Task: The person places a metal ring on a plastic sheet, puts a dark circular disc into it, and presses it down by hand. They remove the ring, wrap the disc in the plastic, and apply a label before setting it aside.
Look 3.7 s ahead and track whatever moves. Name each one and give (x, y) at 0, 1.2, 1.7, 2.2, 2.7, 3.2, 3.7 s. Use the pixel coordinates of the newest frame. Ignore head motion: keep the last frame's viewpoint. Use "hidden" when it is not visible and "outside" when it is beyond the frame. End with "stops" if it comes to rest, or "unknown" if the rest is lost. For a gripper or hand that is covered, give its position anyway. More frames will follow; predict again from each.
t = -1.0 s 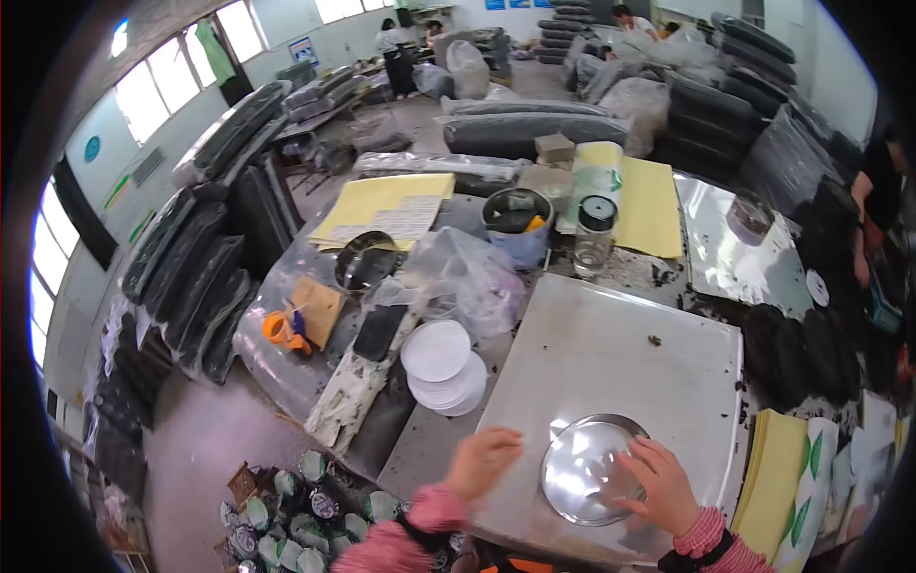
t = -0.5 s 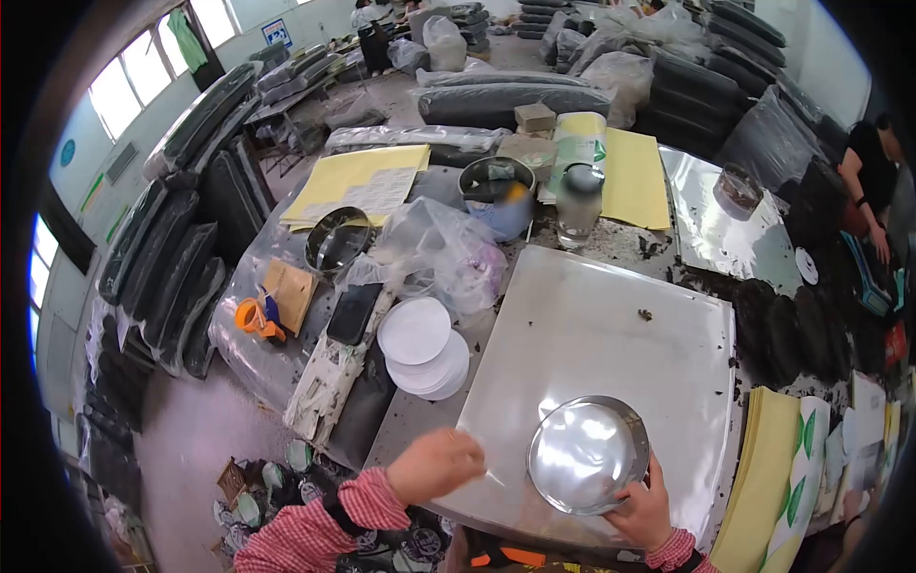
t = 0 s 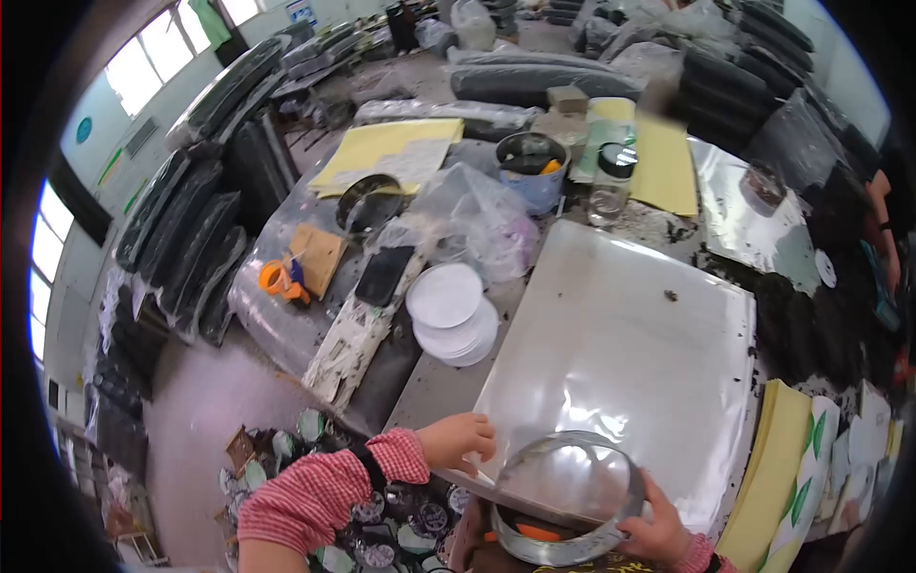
metal ring: (567, 497) (763, 335) (763, 335) hidden hidden hidden hidden
dark circular disc: hidden hidden (825, 320) (692, 360) (663, 364) (682, 352) (682, 351)
clear plastic sheet: (623, 365) (653, 326) stops

